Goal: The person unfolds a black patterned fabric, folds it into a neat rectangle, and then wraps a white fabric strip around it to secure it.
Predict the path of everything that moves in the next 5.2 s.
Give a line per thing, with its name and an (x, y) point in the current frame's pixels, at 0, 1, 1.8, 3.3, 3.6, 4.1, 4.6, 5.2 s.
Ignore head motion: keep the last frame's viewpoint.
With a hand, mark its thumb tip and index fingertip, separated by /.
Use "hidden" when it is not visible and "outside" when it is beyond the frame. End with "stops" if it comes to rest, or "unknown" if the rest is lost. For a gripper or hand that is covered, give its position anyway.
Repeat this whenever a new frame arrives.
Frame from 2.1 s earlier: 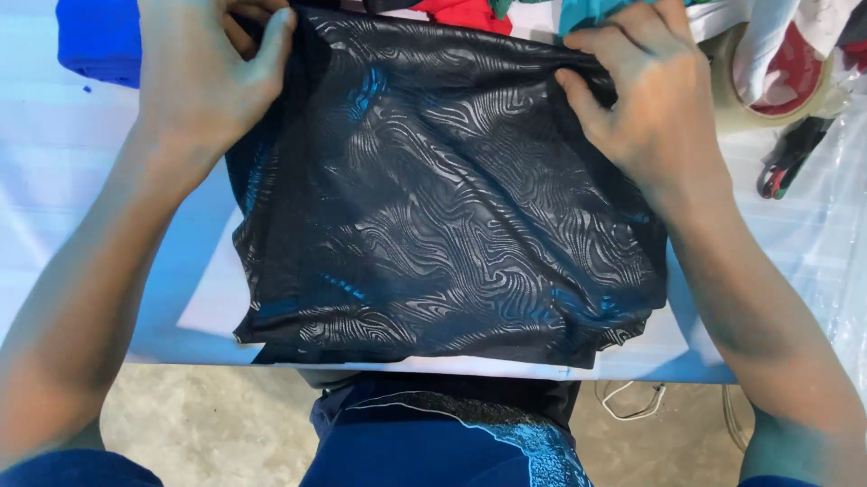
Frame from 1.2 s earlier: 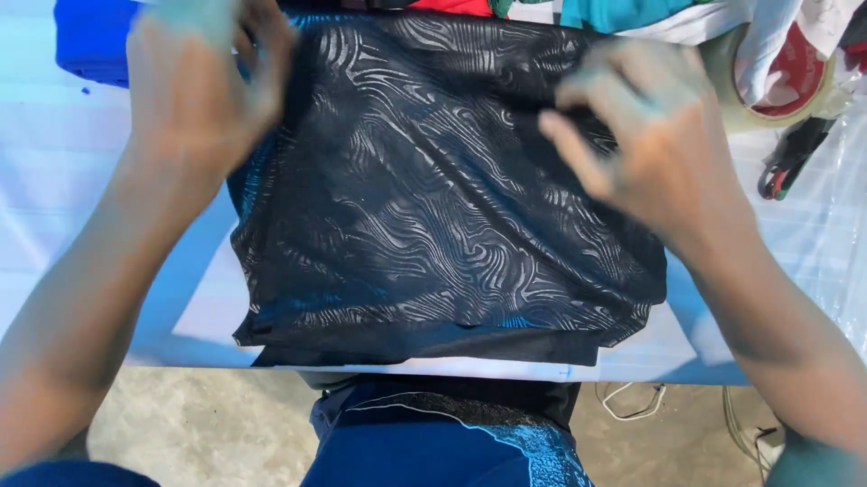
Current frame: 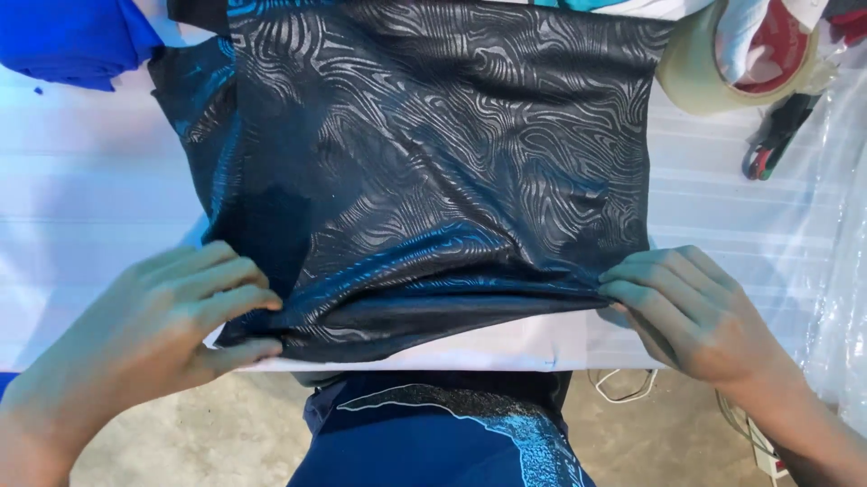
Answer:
black patterned fabric: (427, 169) (432, 216) (426, 219) (432, 149) (426, 163) (427, 183) (428, 184) (423, 170)
left hand: (274, 353)/(274, 309) (288, 70)/(267, 46) (272, 92)/(283, 83) (323, 130)/(293, 130) (344, 319)/(340, 294) (337, 342)/(328, 321) (362, 315)/(354, 305) (348, 264)/(372, 239)
right hand: (604, 311)/(610, 294) (564, 77)/(577, 62) (596, 139)/(591, 99) (660, 138)/(684, 112) (578, 305)/(582, 287) (598, 325)/(597, 316) (553, 317)/(562, 309) (548, 299)/(556, 259)

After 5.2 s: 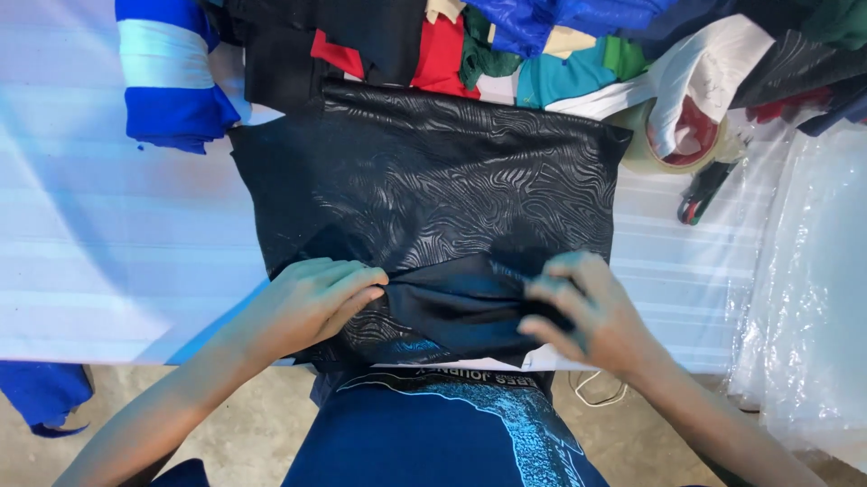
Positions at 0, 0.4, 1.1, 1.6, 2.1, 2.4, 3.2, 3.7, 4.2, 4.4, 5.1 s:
left hand: (374, 293)/(392, 275) (373, 317)/(372, 314) (350, 327)/(355, 315) (332, 321)/(345, 307) (318, 326)/(326, 299) (300, 322)/(319, 301) (355, 357)/(346, 319) (326, 158)/(318, 125) (326, 141)/(311, 127) stops
right hand: (522, 322)/(528, 292) (511, 338)/(515, 330) (514, 342)/(510, 330) (559, 268)/(547, 258) (558, 259)/(564, 226) (548, 255)/(553, 227) (558, 335)/(568, 312) (586, 186)/(616, 198) (590, 175)/(625, 160) (599, 175)/(630, 162) (579, 196)/(598, 188)

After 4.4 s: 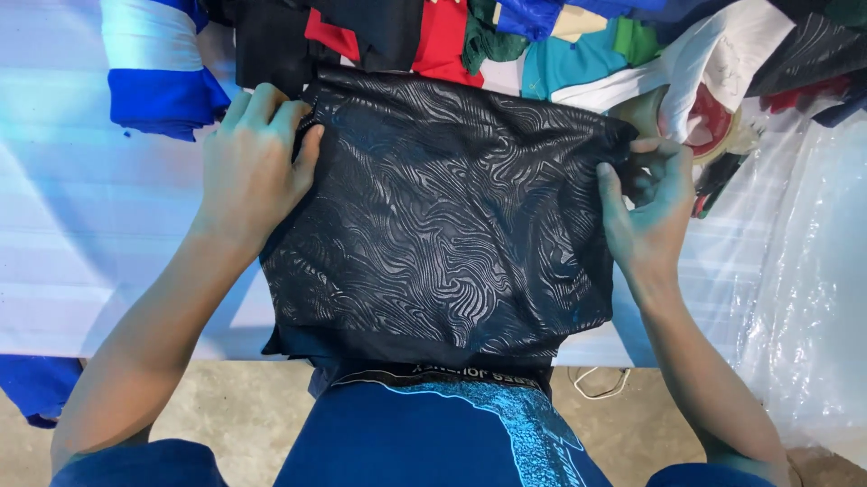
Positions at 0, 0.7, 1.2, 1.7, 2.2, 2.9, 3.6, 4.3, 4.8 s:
left hand: (318, 128)/(302, 114) (318, 128)/(303, 113) (320, 128)/(304, 115) (319, 126)/(303, 114) (321, 128)/(307, 104) (319, 129)/(308, 109) (297, 117)/(287, 104) (354, 103)/(357, 67) (312, 93)/(312, 73)
right hand: (605, 165)/(638, 151) (583, 187)/(603, 178) (637, 169)/(661, 170) (638, 167)/(637, 169) (606, 156)/(613, 172) (608, 141)/(638, 115) (615, 138)/(639, 135) (535, 114)/(543, 96) (567, 131)/(574, 100)

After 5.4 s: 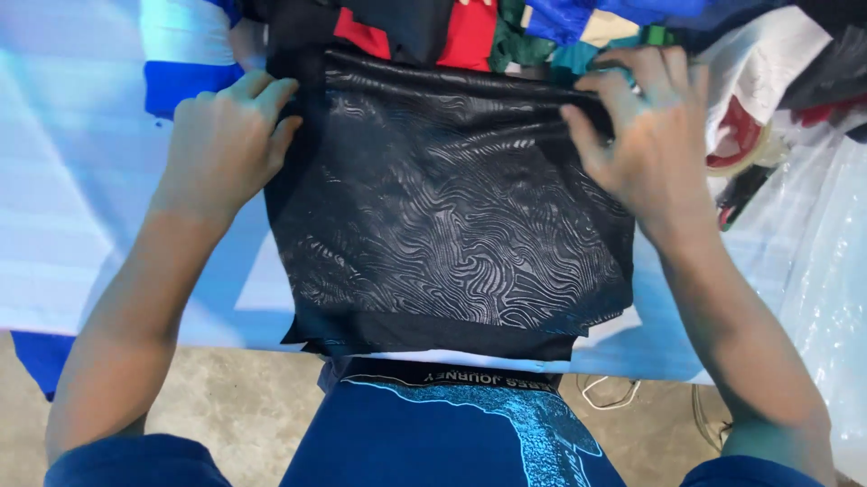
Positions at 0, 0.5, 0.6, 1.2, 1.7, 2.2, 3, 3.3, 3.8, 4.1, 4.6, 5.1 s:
black patterned fabric: (452, 210) (451, 214) (450, 213) (458, 214) (460, 208) (461, 207) (466, 210) (464, 210) (465, 229) (461, 249) (461, 270) (456, 269)
left hand: (292, 122)/(292, 86) (287, 160)/(282, 152) (284, 148)/(281, 130) (344, 176)/(331, 139) (348, 214)/(331, 185) (271, 146)/(265, 146) (320, 125)/(334, 106) (328, 109)/(374, 54) (333, 104)/(330, 95) (317, 199)/(319, 195) (327, 257)/(319, 240) (308, 183)/(296, 163)
right hand: (565, 105)/(584, 86) (514, 132)/(525, 102) (511, 141)/(522, 109) (481, 332)/(477, 295) (479, 314)/(482, 311) (473, 317)/(478, 304) (525, 220)/(531, 197) (581, 124)/(599, 67) (588, 168)/(608, 160) (572, 270)/(577, 253) (548, 323)/(551, 298) (559, 273)/(567, 250)

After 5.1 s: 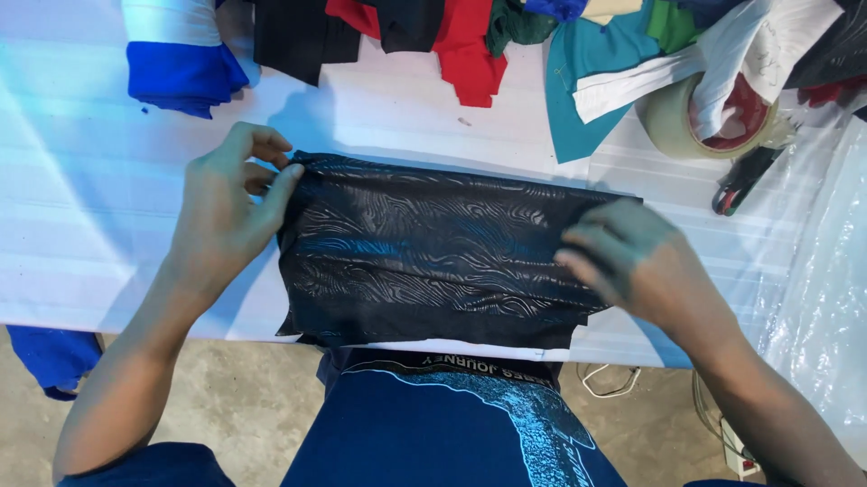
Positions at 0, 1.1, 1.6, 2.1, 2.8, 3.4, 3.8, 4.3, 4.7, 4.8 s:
black patterned fabric: (452, 257) (456, 247) (458, 230) (458, 224) (460, 226) (458, 226) (456, 225) (458, 209) (460, 193) (461, 191)
left hand: (298, 168)/(286, 148) (334, 174)/(331, 148) (342, 153)/(328, 118) (344, 138)/(327, 114) (424, 205)/(403, 117) (382, 194)/(364, 110) (377, 305)/(373, 241) (342, 282)/(348, 267) (307, 199)/(314, 171) (305, 194)/(311, 171)
right hand: (558, 260)/(566, 236) (580, 195)/(578, 182) (572, 174)/(569, 141) (560, 178)/(575, 150) (494, 215)/(495, 155) (524, 227)/(528, 151) (553, 328)/(560, 248) (570, 281)/(567, 265) (591, 249)/(602, 220) (611, 236)/(620, 216)

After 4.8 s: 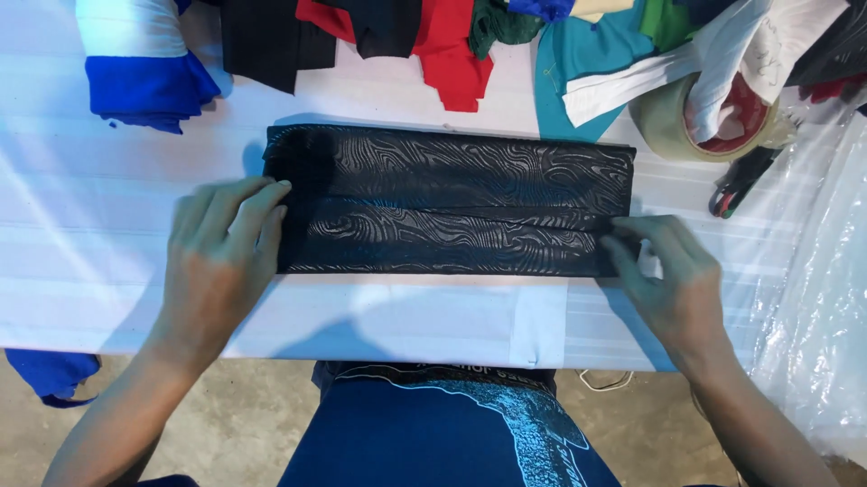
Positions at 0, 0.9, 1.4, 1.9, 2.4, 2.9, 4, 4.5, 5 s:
black patterned fabric: (448, 203) (448, 201) (446, 196) (466, 200) (464, 197) (463, 200) (457, 200) stops
left hand: (285, 212)/(289, 188) (302, 211)/(259, 171) (278, 186)/(258, 172) (425, 235)/(408, 185) (362, 141)/(360, 106) (334, 136)/(344, 126) (346, 141)/(363, 140) (353, 270)/(343, 259) (348, 266)/(343, 271)
right hand: (605, 242)/(614, 223) (520, 287)/(519, 220) (546, 287)/(554, 243) (539, 284)/(549, 259) (426, 250)/(452, 212) (384, 254)/(404, 234) (339, 285)/(331, 252) (371, 174)/(360, 158) (316, 149)/(317, 129)

